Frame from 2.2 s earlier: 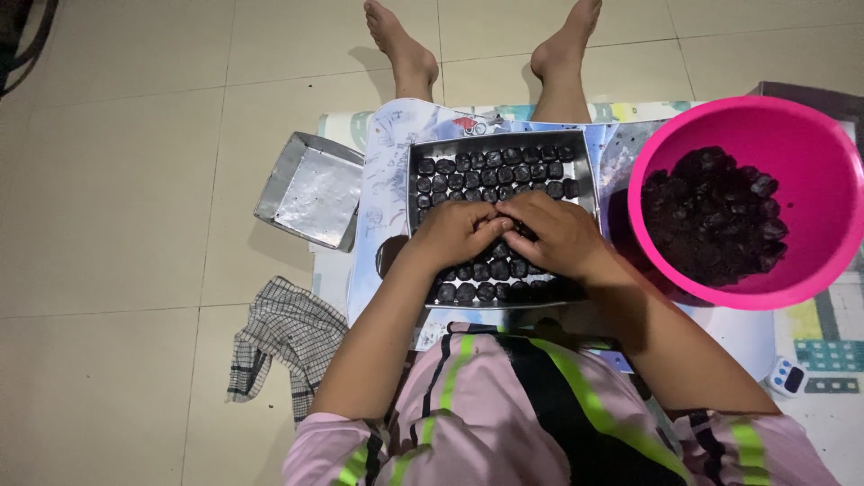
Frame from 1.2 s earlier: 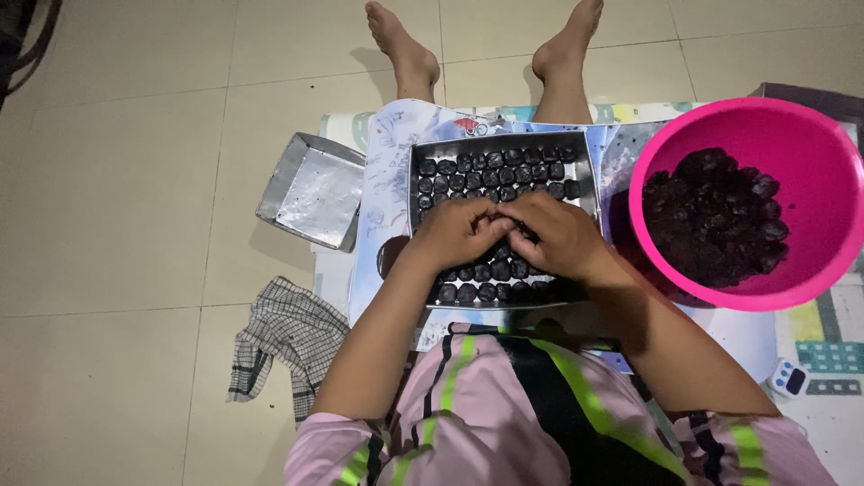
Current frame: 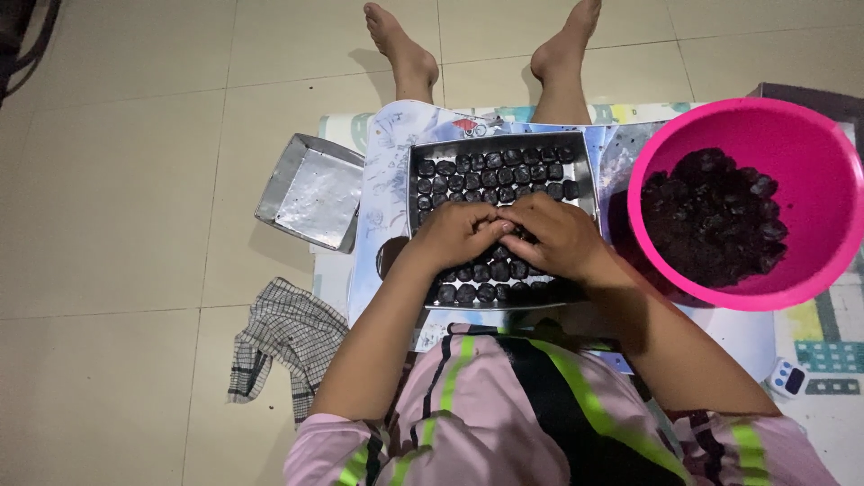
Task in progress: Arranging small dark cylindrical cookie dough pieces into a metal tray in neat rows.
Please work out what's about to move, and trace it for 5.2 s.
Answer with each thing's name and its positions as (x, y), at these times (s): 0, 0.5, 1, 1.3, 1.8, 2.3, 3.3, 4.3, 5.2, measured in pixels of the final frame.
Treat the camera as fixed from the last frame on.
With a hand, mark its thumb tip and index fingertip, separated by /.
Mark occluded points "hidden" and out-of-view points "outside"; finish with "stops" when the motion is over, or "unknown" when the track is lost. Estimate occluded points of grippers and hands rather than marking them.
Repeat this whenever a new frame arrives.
dark cookie dough piece: (506, 221) (507, 223) (509, 224) (508, 224) (507, 225) (509, 222) (506, 221) (509, 223) (518, 236)
left hand: (505, 230)/(492, 234) (504, 232)/(492, 235) (505, 234)/(492, 237) (505, 235)/(491, 237) (505, 240)/(486, 240) (504, 232)/(491, 236) (503, 232)/(485, 235) (503, 232)/(493, 234) (501, 210)/(501, 191)
right hand: (506, 236)/(501, 215) (508, 235)/(503, 215) (507, 239)/(503, 216) (505, 241)/(503, 219) (507, 236)/(503, 219) (506, 236)/(504, 214) (507, 234)/(502, 216) (508, 238)/(504, 210) (528, 249)/(513, 225)

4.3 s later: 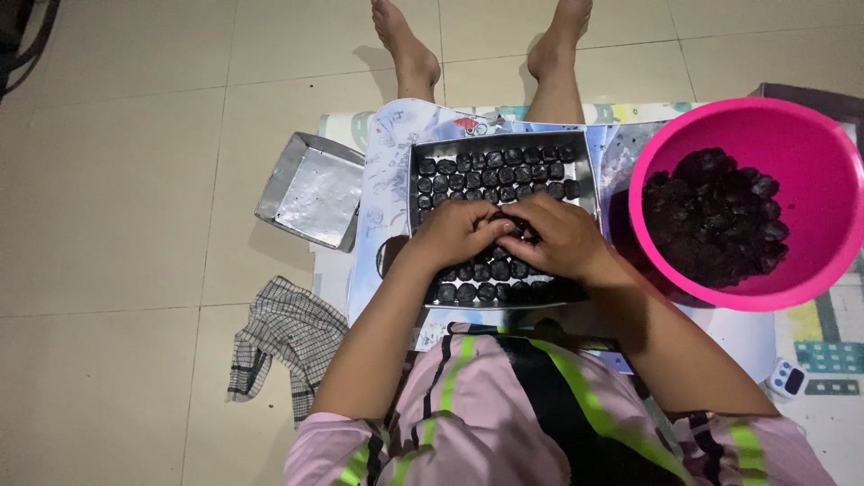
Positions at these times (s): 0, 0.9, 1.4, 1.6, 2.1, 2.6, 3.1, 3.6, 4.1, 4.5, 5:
dark cookie dough piece: (509, 221) (518, 235) (534, 257) (548, 254) (574, 269) (571, 268) (566, 263) (571, 258) (574, 259) (576, 262) (571, 254)
left hand: (503, 230)/(493, 233) (501, 209)/(501, 190) (494, 216)/(489, 177) (496, 223)/(482, 175) stops
right hand: (508, 237)/(503, 209) (528, 248)/(513, 224) (539, 275)/(526, 247) (554, 268)/(544, 241) (577, 297)/(564, 263) (554, 292)/(576, 264) (580, 284)/(566, 257) (579, 248)/(568, 243) (576, 253)/(579, 253) (581, 258)/(577, 261) (565, 301)/(575, 285)

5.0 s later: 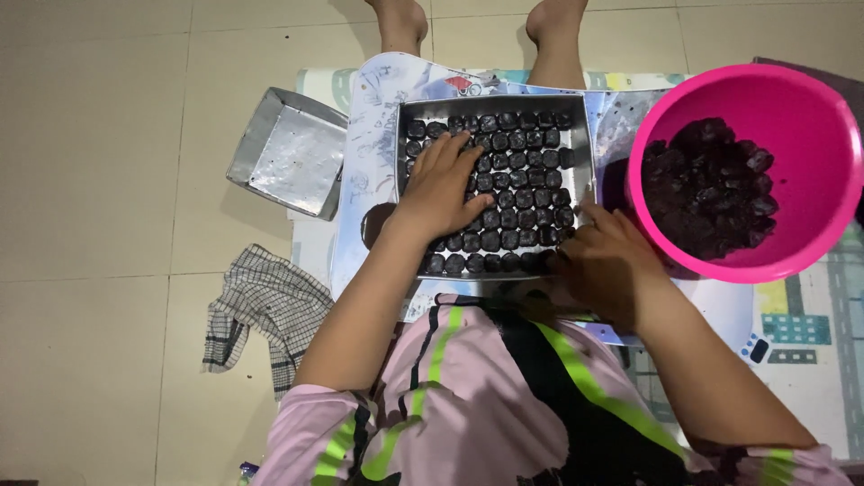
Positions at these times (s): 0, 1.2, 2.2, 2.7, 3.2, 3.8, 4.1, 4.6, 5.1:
left hand: (487, 201)/(477, 151) (480, 195)/(459, 140) (479, 195)/(458, 141) (480, 195)/(459, 142) (471, 195)/(455, 141) (460, 88)/(432, 58) (461, 89)/(447, 98) stops
right hand: (554, 280)/(564, 264) (534, 273)/(542, 248) (539, 279)/(542, 254) (540, 282)/(543, 251) (471, 165)/(479, 102) (491, 85)/(507, 108) (489, 87)/(497, 101) (490, 89)/(496, 93) (490, 89)/(495, 91)

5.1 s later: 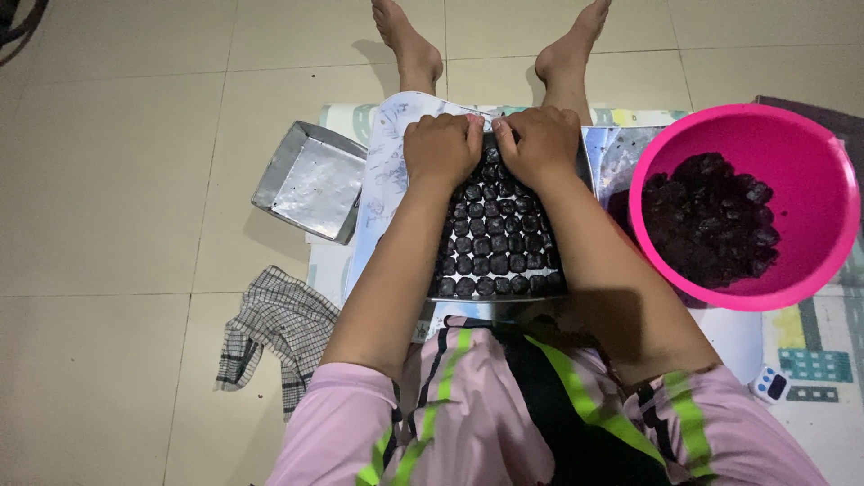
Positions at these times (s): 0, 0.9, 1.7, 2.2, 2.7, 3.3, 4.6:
right hand: (500, 122)/(504, 124) (501, 121)/(506, 126) (503, 123)/(506, 125) (501, 122)/(505, 125) (501, 120)/(505, 126) (463, 169)/(462, 120) (655, 243)/(666, 208)

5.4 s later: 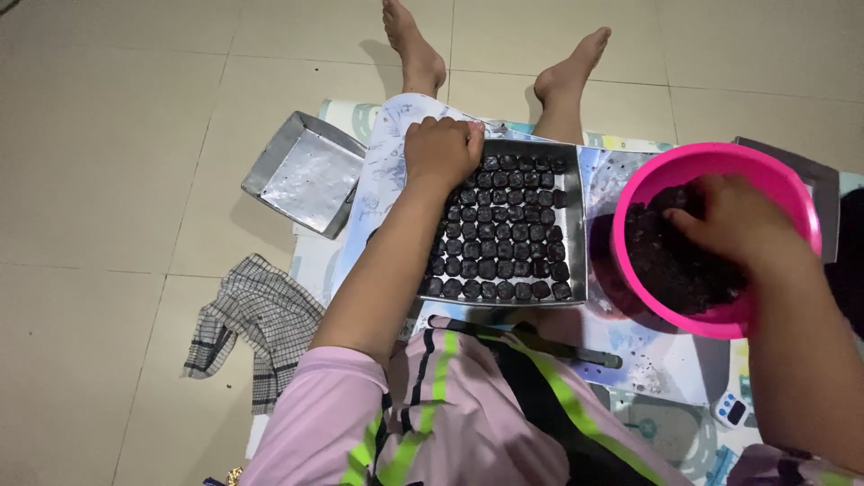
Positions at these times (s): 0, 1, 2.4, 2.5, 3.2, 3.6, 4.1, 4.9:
dark cookie dough piece: hidden hidden (701, 223) (703, 223) (528, 227) (525, 217) (524, 231) (519, 241)
left hand: (476, 127)/(460, 140) (478, 127)/(461, 139) (479, 125)/(463, 138) (478, 124)/(462, 138) (500, 154)/(503, 137) (515, 227)/(514, 219) (521, 239)/(511, 233) (529, 256)/(518, 252)
right hand: (679, 218)/(692, 194) (665, 216)/(691, 195) (717, 239)/(696, 215) (706, 240)/(690, 216) (531, 236)/(531, 209) (536, 235)/(538, 210) (525, 246)/(526, 222) (518, 258)/(516, 223)

